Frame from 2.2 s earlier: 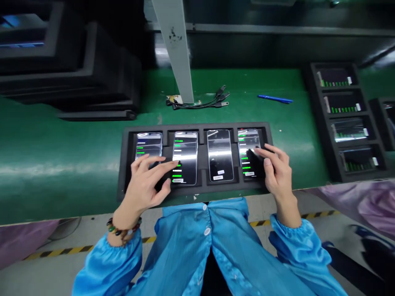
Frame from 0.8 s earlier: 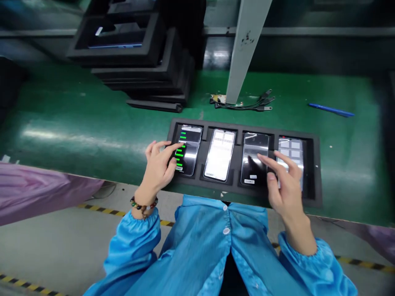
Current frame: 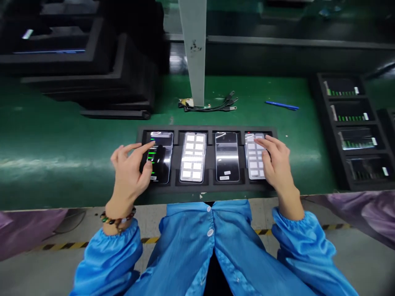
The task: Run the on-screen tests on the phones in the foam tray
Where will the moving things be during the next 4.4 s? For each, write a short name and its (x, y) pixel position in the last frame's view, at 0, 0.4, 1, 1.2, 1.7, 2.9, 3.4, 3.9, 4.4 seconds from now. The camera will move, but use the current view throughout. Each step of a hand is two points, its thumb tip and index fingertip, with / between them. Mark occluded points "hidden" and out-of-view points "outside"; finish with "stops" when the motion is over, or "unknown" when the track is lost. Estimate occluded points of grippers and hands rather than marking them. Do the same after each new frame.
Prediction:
left hand: (151, 162)/(154, 145) (184, 149)/(190, 137) (180, 177)/(188, 160) (178, 184)/(187, 169) (175, 190)/(186, 181) (191, 166)/(204, 151) (194, 151)/(204, 136) (184, 150)/(192, 135) (187, 160)/(197, 146)
right hand: (264, 152)/(255, 142) (254, 144)/(245, 134) (255, 168)/(247, 155) (258, 179)/(247, 164) (267, 192)/(254, 179) (273, 162)/(266, 147) (264, 146)/(257, 133) (265, 145)/(257, 133) (264, 156)/(255, 144)

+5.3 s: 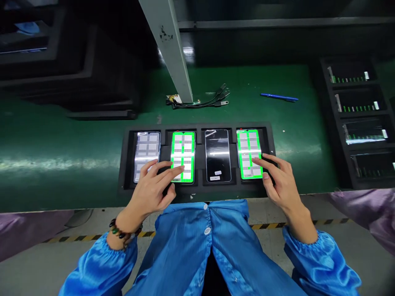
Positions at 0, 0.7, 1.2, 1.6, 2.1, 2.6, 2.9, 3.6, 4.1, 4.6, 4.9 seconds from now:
left hand: (170, 184)/(187, 169) (176, 161)/(185, 145) (171, 191)/(184, 183) (163, 183)/(173, 174) (184, 184)/(197, 174) (164, 176)/(175, 165) (184, 175)/(196, 165) (182, 170)/(192, 158) (166, 167)/(175, 155) (186, 164)/(194, 153) (169, 158)/(174, 147)
right hand: (263, 174)/(253, 160) (256, 156)/(248, 141) (264, 185)/(251, 175) (255, 179)/(243, 166) (273, 180)/(262, 167) (249, 174)/(239, 158) (270, 172)/(259, 160) (267, 166)/(256, 153) (246, 161)/(238, 148) (263, 159)/(254, 147) (243, 152)/(236, 139)

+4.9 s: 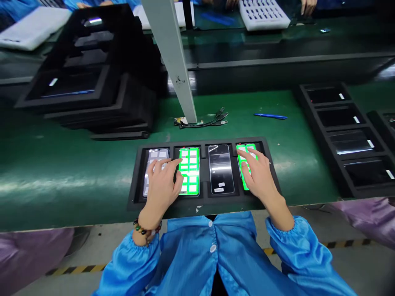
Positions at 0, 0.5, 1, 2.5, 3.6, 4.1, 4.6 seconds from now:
black foam tray with four phones: (204, 173) (204, 173) (201, 173) (226, 170) (227, 167) stops
left hand: (177, 172)/(181, 162) (197, 168)/(201, 158) (139, 176)/(138, 164) (168, 178)/(166, 167) (165, 198)/(172, 185) (170, 209)/(178, 196) (178, 199)/(190, 185)
right hand: (244, 164)/(236, 153) (263, 161)/(256, 151) (253, 165)/(247, 153) (223, 164)/(216, 152) (213, 185)/(199, 174) (221, 180)/(210, 169) (222, 179)/(212, 166)

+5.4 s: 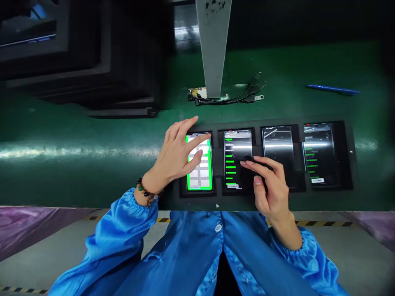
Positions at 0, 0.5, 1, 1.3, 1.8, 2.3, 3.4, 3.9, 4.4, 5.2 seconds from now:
blue pen: (333, 89) (333, 89) (333, 89) (333, 89) (333, 89) (333, 89) (333, 89) (333, 89) (333, 89) (351, 77)
left hand: (201, 151)/(210, 136) (183, 152)/(188, 140) (192, 162)/(200, 150) (190, 186)/(202, 177) (182, 190)/(192, 181) (193, 187)/(201, 176) (195, 175)/(201, 164) (196, 170)/(202, 157) (203, 159)/(209, 144) (183, 138)/(181, 124)
right hand: (255, 179)/(247, 162) (255, 178)/(246, 163) (256, 179)/(247, 163) (255, 179)/(246, 165) (255, 179)/(246, 165) (256, 179)/(247, 165) (256, 177)/(246, 164) (256, 177)/(245, 163) (259, 180)/(249, 166) (346, 89)/(347, 83)

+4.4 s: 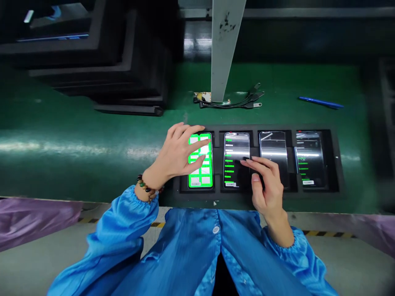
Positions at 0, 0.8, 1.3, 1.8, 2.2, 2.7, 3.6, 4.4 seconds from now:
blue pen: (321, 102) (334, 93) (255, 215) (233, 213) (222, 205) (221, 202) (227, 203) (222, 202)
left hand: (204, 157)/(210, 144) (187, 136)/(186, 124) (236, 223)/(223, 213) (157, 166)/(168, 176) (168, 161)/(176, 171) stops
right hand: (256, 178)/(247, 164) (331, 103)/(331, 98) (228, 215)/(231, 214) (228, 197)/(233, 197) (212, 187)/(223, 204) (211, 187)/(220, 202) (213, 186)/(224, 200) (211, 187)/(221, 202)

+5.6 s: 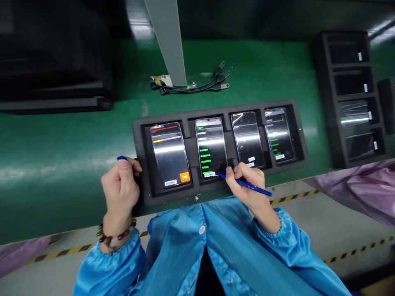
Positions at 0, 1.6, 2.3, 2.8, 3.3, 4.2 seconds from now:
blue pen: (246, 185) (296, 172) (296, 172) (227, 190) (205, 189) (246, 177)
right hand: (229, 170)/(243, 185) (278, 155)/(289, 171) (277, 157)/(290, 172) (202, 177)/(216, 184) (186, 174)/(201, 189) (229, 163)/(243, 178)

